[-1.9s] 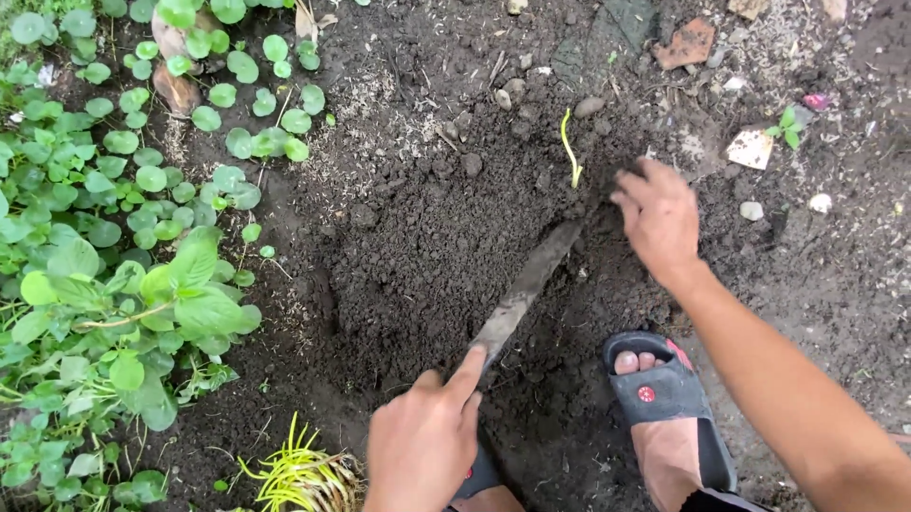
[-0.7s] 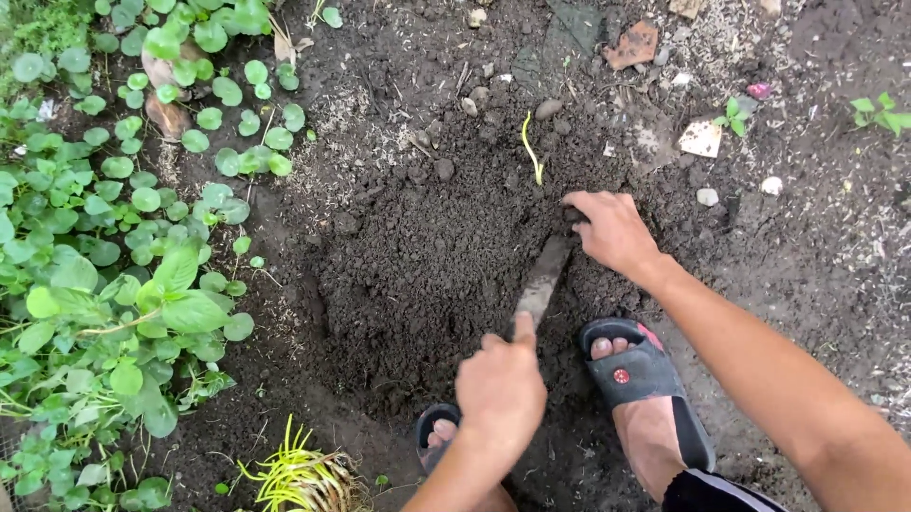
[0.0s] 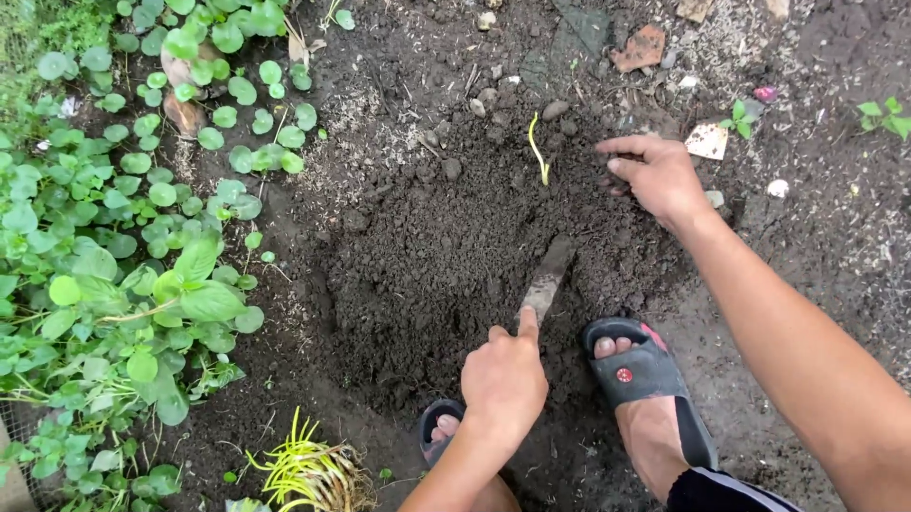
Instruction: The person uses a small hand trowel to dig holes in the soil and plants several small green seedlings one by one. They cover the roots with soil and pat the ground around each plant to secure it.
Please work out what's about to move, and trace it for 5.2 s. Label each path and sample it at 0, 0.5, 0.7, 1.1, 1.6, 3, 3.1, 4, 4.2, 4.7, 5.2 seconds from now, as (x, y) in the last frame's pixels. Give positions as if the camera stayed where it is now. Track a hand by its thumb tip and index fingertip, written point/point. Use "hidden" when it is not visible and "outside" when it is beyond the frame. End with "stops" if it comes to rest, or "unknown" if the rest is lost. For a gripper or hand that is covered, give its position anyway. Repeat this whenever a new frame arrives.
long metal digging knife with black handle: (537, 302) (536, 304) (535, 305) (522, 302) (535, 279) (582, 163) (586, 154) (598, 166) (598, 166) hidden hidden
left hand: (521, 364)/(525, 308) (516, 367)/(522, 310) (512, 372)/(521, 313) (521, 367)/(516, 351) (542, 313)/(537, 296) (617, 41)/(583, 47) (569, 115)/(544, 94) (531, 357)/(530, 339) (528, 358)/(530, 341) (349, 408)/(349, 394) outside/(299, 511)
right hand: (612, 163)/(597, 146) (567, 158)/(573, 159) (582, 185)/(568, 138) (600, 256)/(576, 229) (568, 252)/(562, 244) (569, 229)/(587, 201) (552, 239)/(581, 202) (623, 229)/(613, 208) (577, 244)/(619, 200) (343, 413)/(346, 414) (299, 494)/(297, 486)

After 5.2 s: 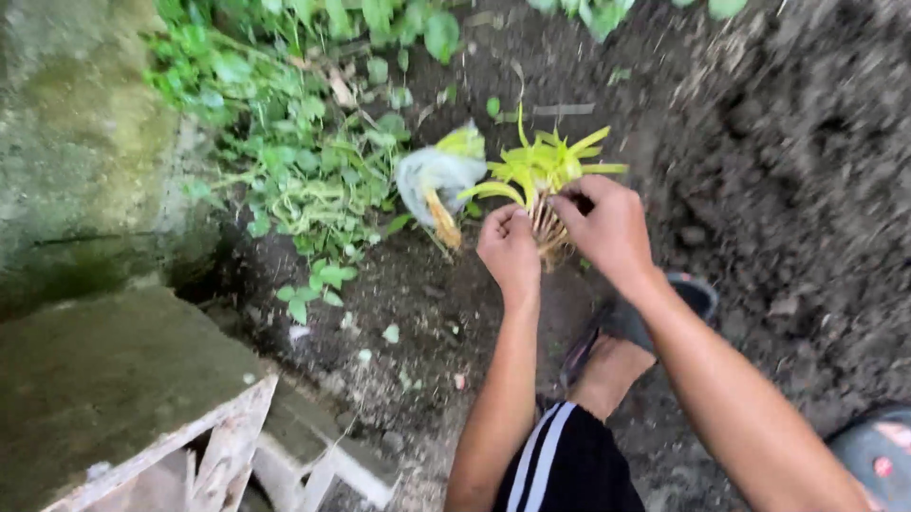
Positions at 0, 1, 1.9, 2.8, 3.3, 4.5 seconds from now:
left hand: (522, 217)/(523, 210) (568, 232)/(567, 224) unknown

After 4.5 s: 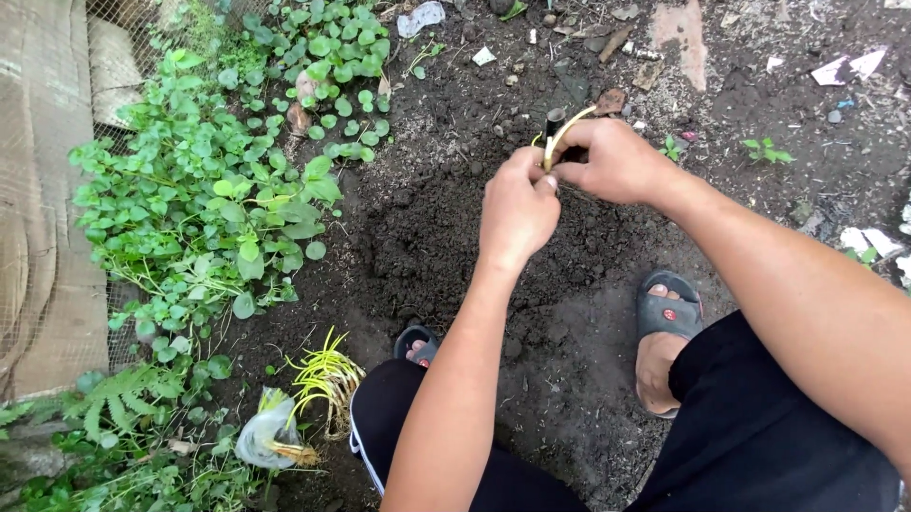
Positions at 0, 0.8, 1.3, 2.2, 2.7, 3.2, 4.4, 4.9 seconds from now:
long metal digging knife with black handle: (552, 128) (552, 128) (552, 128) (552, 128) (557, 132) (515, 126) (539, 183) (541, 189)
single yellow-green seedling: (557, 138) (544, 141) (543, 138) (549, 146) (595, 178) (596, 176) (568, 184) (554, 190)
left hand: (550, 180)/(556, 162) (537, 186)/(537, 161) (540, 185)/(536, 160) (535, 172)/(534, 159) (568, 133)/(572, 118) (536, 102)/(532, 130) (549, 191)/(545, 202) (552, 193)/(544, 209)
right hand: (555, 174)/(554, 164) (544, 176)/(538, 173) (543, 179)/(537, 175) (561, 175)/(547, 171) (582, 195)/(584, 187) (588, 185)/(589, 180) (563, 197)/(561, 194) (553, 201)/(550, 198)

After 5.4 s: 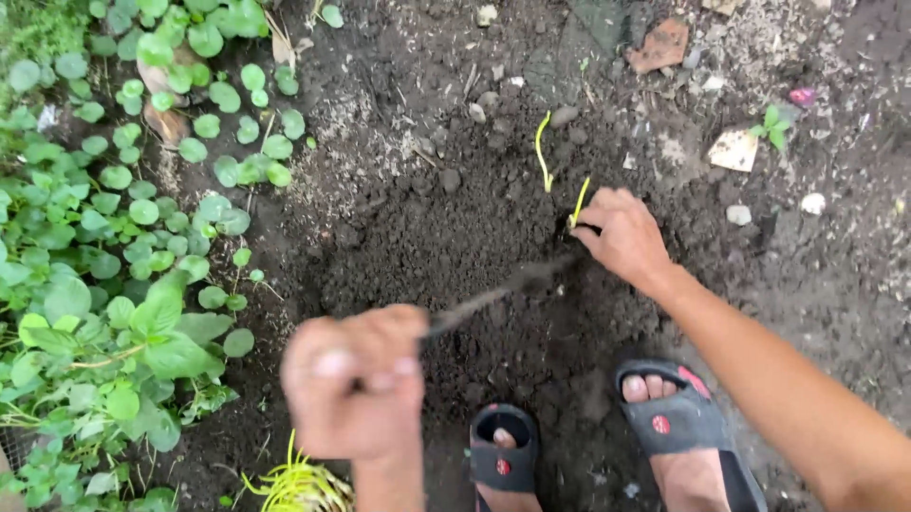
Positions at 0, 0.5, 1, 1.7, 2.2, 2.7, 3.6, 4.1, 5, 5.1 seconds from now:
long metal digging knife with black handle: (455, 314) (438, 294) (445, 278) (476, 270) stops
left hand: (344, 359)/(367, 383) (350, 331)/(367, 348) (475, 358)/(477, 358) (577, 227)/(573, 223) (567, 232)/(567, 227) (570, 231)/(569, 227) (533, 219)/(527, 174) (557, 234)/(551, 196) (556, 261)/(555, 235) (566, 273)/(561, 247)
right hand: (574, 234)/(577, 225) (575, 235)/(576, 229) (576, 238)/(577, 233) (613, 236)/(608, 206) (594, 259)/(576, 231) (597, 247)/(580, 228) (592, 223)/(594, 188) (564, 224)/(566, 183) (597, 243)/(601, 219) (586, 254)/(596, 230)

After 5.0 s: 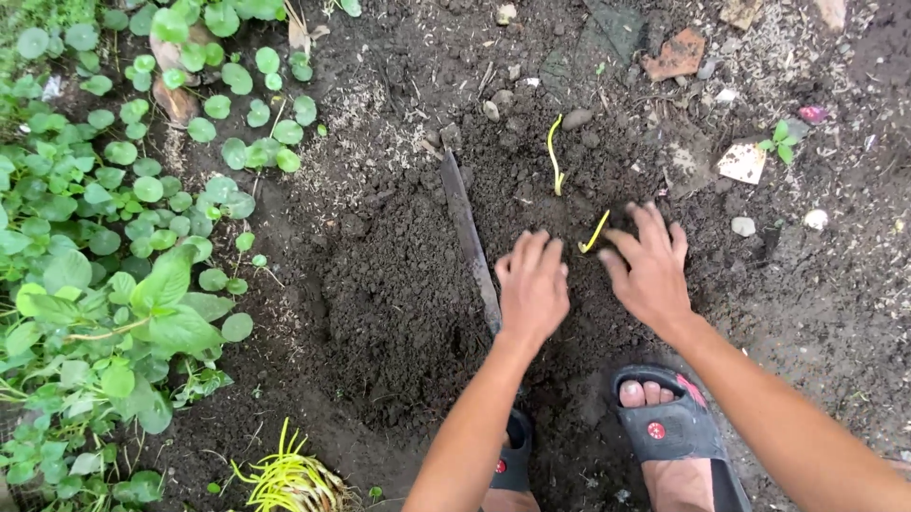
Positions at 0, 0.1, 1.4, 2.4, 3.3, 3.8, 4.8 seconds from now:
long metal digging knife with black handle: (483, 276) (483, 276) (483, 276) (447, 350) (573, 270) (560, 287) (517, 340)
single yellow-green seedling: (595, 233) (595, 233) (595, 233) (608, 209) (668, 197) (685, 211) (598, 214)
left hand: (561, 268)/(561, 242) (570, 280)/(566, 254) (532, 287)/(530, 284) (401, 468)/(417, 388) (558, 313)/(569, 286) (632, 237)/(614, 267) (499, 451)/(501, 455)
right hand: (602, 252)/(607, 229) (590, 263)/(601, 240) (603, 258)/(610, 255) (593, 232)/(598, 223) (643, 210)/(646, 205) (668, 222)/(667, 216) (591, 239)/(599, 232)

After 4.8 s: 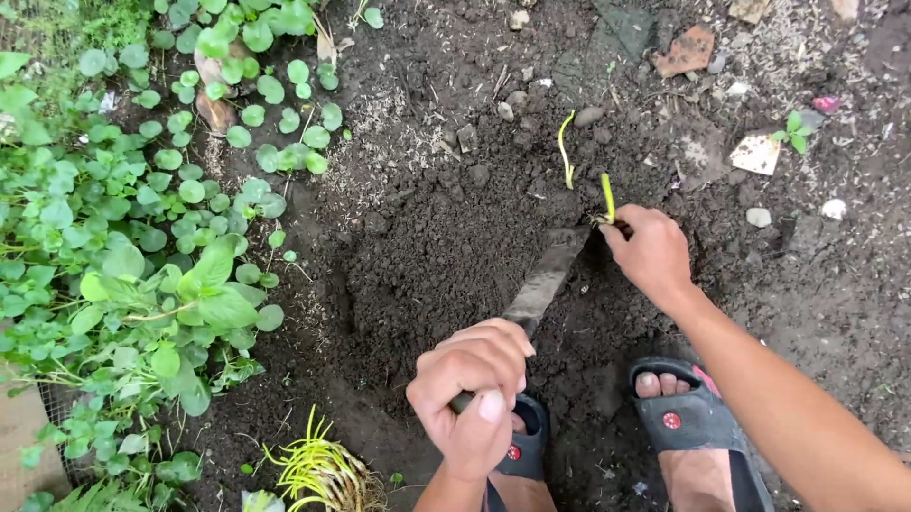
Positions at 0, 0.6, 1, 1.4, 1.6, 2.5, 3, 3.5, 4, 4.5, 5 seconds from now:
long metal digging knife with black handle: (524, 310) (526, 284) (570, 252) (573, 300) (588, 321) (469, 329) (499, 297) (507, 316) (533, 312) (542, 298) (574, 326)
single yellow-green seedling: (609, 203) (644, 183) (662, 179) (632, 186) (621, 184) (569, 216) (573, 211) (569, 215) (569, 215) (585, 201) (575, 207)
left hand: (501, 390)/(505, 404) (504, 346)/(519, 365) (586, 276)/(582, 310) (589, 361)/(582, 389) (621, 415)/(604, 430) (378, 434)/(390, 440) (459, 364)/(468, 378) (476, 396)/(482, 408) (518, 386)/(522, 397) (549, 366)/(548, 382) (623, 431)/(599, 434)
right hand: (603, 229)/(611, 223) (626, 203)/(636, 200) (642, 211)/(647, 205) (626, 210)/(629, 202) (616, 209)/(620, 200) (590, 224)/(585, 217) (591, 225)/(594, 220) (608, 237)/(615, 207) (596, 234)/(593, 211) (596, 221)/(595, 214) (610, 226)/(610, 202)

